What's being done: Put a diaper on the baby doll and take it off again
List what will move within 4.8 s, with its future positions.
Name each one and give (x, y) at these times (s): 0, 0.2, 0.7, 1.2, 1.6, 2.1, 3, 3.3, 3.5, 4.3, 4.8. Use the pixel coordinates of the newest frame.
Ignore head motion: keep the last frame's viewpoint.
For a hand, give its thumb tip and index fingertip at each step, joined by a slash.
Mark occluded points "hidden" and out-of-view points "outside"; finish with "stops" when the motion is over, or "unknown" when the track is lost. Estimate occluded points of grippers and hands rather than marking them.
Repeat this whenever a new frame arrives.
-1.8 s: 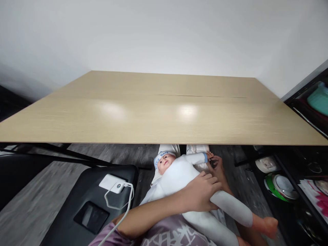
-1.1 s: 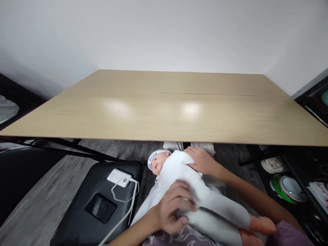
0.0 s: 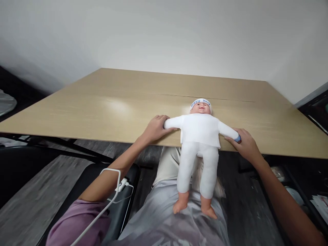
baby doll in white outfit: (200, 139) (198, 126) (194, 102) (192, 91) stops
white disposable diaper: (218, 186) (218, 186) (218, 186) (218, 186) (218, 186) (218, 186) (204, 174) (205, 172) (210, 182) (196, 167) (196, 168)
left hand: (177, 129)/(171, 122) (177, 121)/(171, 116) (178, 100)/(172, 96) (171, 93)/(169, 88) (169, 95)/(169, 89) (167, 95)/(166, 88) (197, 165)/(193, 169) (209, 161)/(202, 166) (212, 175)/(208, 173) (196, 162)/(194, 159) unknown
right hand: (226, 137)/(228, 131) (221, 126)/(223, 123) (216, 105)/(216, 103) (214, 97)/(216, 94) (215, 97)/(216, 93) (217, 101)/(217, 93) (214, 167)/(215, 168) (207, 163)/(207, 164) (214, 177)/(211, 168) (205, 164)/(210, 161) (217, 139)/(218, 136)

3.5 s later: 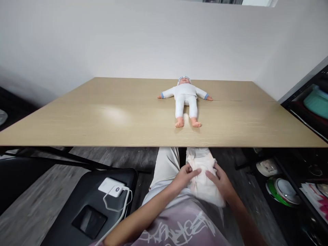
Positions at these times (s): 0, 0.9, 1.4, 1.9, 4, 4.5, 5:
baby doll in white outfit: (186, 93) (186, 93) (186, 93) (186, 93) (177, 85) (183, 91) (182, 91)
white disposable diaper: (203, 176) (191, 167) (190, 167) (190, 164) (181, 109) stops
left hand: (203, 169)/(201, 169) (188, 159)/(188, 157) unknown
right hand: (206, 171)/(205, 165) (198, 160)/(202, 158) (208, 137)/(209, 134) (185, 145)/(182, 134) (183, 97)/(184, 101) (194, 104)/(191, 101) (200, 113)/(191, 114)

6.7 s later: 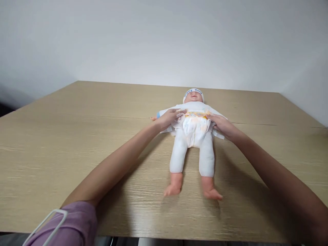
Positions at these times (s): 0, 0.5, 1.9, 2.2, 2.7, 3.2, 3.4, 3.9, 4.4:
white disposable diaper: (195, 129) (197, 134) (192, 132) (190, 134) (192, 136) (192, 136) (192, 134) (195, 133) (196, 133)
left hand: (188, 112)/(185, 116) (210, 118)/(207, 116) (172, 127)/(171, 122) (169, 130)/(162, 131) (180, 117)/(172, 122) (187, 115)/(182, 116) (186, 116)/(178, 115) (192, 149)/(184, 153) (192, 147)/(189, 149)
right hand: (204, 115)/(202, 118) (218, 134)/(223, 135) (204, 130)/(198, 123) (181, 122)/(187, 122) (180, 123)/(187, 123) (186, 117)/(190, 122) (192, 118)/(193, 118) (201, 151)/(203, 153) (199, 151)/(197, 147)

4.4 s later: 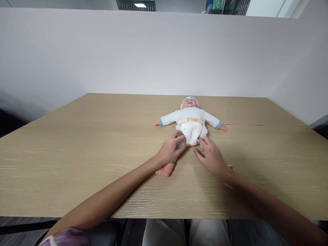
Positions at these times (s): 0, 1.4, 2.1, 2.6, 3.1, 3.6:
baby doll in white outfit: (191, 122) (191, 122) (192, 124) (222, 176) outside outside
white disposable diaper: (192, 132) (191, 134) (194, 133) (234, 193) outside outside
left hand: (189, 144)/(187, 146) (189, 141)/(187, 141) (174, 125)/(169, 118) (179, 172)/(172, 161) outside outside
right hand: (196, 148)/(194, 145) (196, 142)/(199, 145) (210, 125)/(213, 117) (231, 148)/(225, 138) outside/(207, 243) outside

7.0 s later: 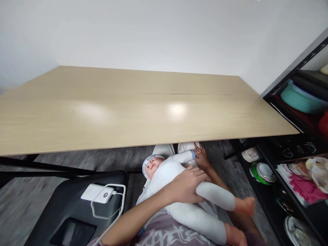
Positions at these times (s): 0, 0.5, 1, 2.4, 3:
baby doll in white outfit: (179, 186) (179, 186) (178, 185) (184, 137) (175, 99)
right hand: (193, 153)/(192, 145) (190, 141)/(190, 137) (197, 152)/(194, 146) (205, 127)/(207, 123) (193, 99)/(194, 96)

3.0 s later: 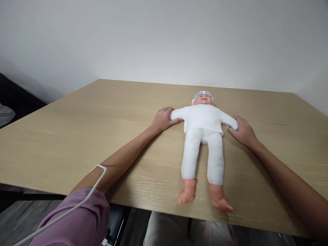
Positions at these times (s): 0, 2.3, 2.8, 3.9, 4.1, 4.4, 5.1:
baby doll in white outfit: (203, 127) (216, 128) (216, 128) (206, 116) (206, 114) (204, 104) (202, 103)
white disposable diaper: hidden outside outside (208, 225) (210, 207) (209, 178) (203, 140)
right hand: (228, 126)/(228, 120) outside outside (200, 215)/(194, 187) (201, 193)/(195, 169) (197, 150)/(195, 137) (206, 127)/(203, 126)

